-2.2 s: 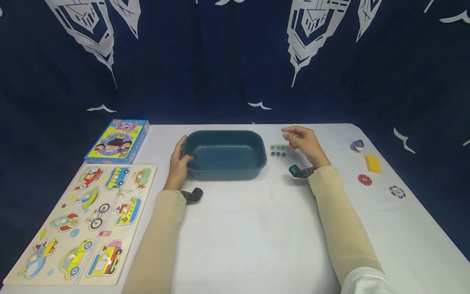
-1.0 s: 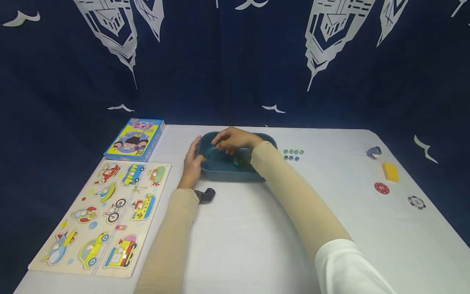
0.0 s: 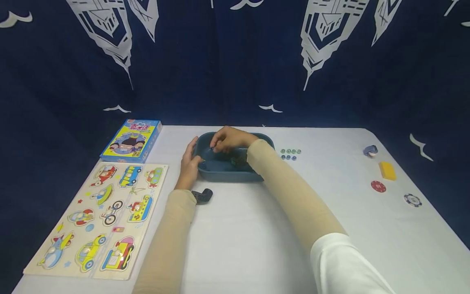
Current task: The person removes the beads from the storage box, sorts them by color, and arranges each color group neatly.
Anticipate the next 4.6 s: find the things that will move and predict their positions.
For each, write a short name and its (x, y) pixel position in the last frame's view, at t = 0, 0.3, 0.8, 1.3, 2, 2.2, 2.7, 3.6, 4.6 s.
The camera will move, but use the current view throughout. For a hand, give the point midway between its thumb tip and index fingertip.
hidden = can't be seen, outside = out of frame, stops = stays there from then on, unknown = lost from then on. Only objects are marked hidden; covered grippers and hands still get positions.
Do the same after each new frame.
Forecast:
blue glass marble: (214, 149) (235, 139) (287, 140) (302, 152) (301, 157) stops
right hand: (218, 150) (241, 140) (290, 142) (307, 154) (306, 158) (307, 156) (291, 147) (218, 160) (214, 164)

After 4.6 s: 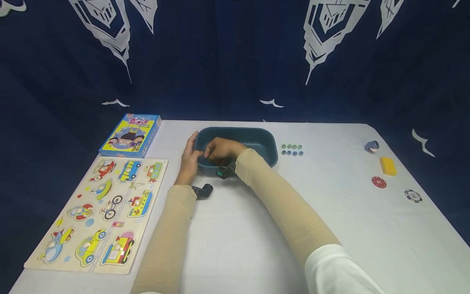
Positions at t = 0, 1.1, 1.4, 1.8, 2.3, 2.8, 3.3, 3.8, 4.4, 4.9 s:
green glass marble: hidden (278, 132) (298, 134) (309, 144) (307, 147) stops
right hand: (214, 159) (282, 134) (302, 135) (316, 143) (313, 147) (313, 143) (289, 132) (243, 146) (215, 158) (211, 163)

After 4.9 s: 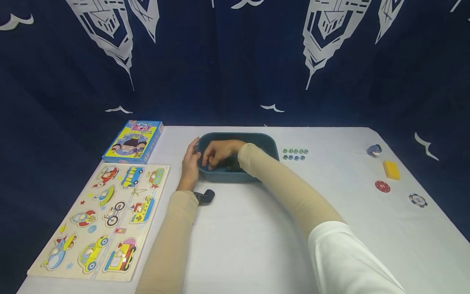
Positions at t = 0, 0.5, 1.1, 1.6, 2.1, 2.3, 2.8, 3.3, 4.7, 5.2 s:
blue glass marble: hidden hidden (223, 154) (274, 142) (312, 145) (314, 150) (310, 156) stops
right hand: (213, 168) (216, 170) (229, 155) (281, 144) (317, 147) (320, 151) (318, 155) (316, 156) (241, 172) (243, 175)

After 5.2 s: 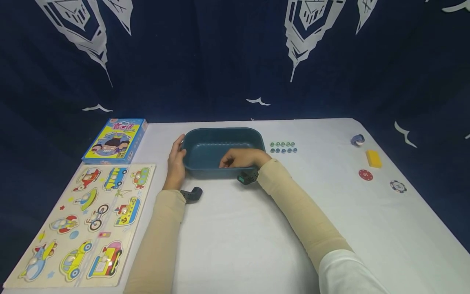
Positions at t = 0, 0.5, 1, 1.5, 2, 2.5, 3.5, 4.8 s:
green glass marble: hidden (220, 164) (239, 143) (287, 125) (302, 139) (298, 143) hidden (298, 144)
right hand: (230, 170) (227, 166) (245, 143) (290, 124) (307, 139) (304, 143) (276, 129) (220, 166)

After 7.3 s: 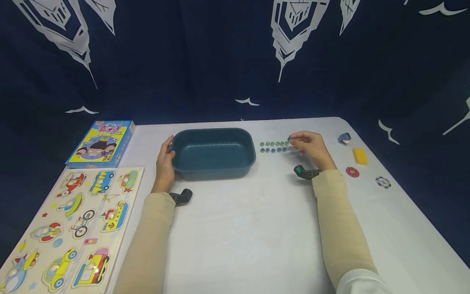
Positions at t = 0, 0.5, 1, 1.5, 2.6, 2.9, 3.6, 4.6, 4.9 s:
green glass marble: hidden hidden hidden hidden hidden hidden (205, 158) (292, 130) (294, 138)
right hand: (295, 140) (296, 148) (288, 136) (245, 142) (205, 170) (205, 171) (213, 156) (296, 129) (299, 136)

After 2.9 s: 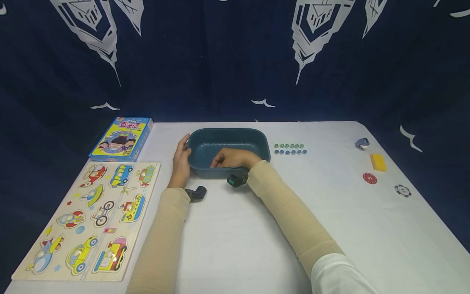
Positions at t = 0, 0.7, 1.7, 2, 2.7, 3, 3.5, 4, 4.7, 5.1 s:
green glass marble: hidden (222, 157) (310, 132) (311, 141) (308, 147) stops
right hand: (219, 170) (228, 156) (313, 132) (316, 139) (315, 140) (299, 131) (250, 148) (220, 165) (222, 172) (232, 159)

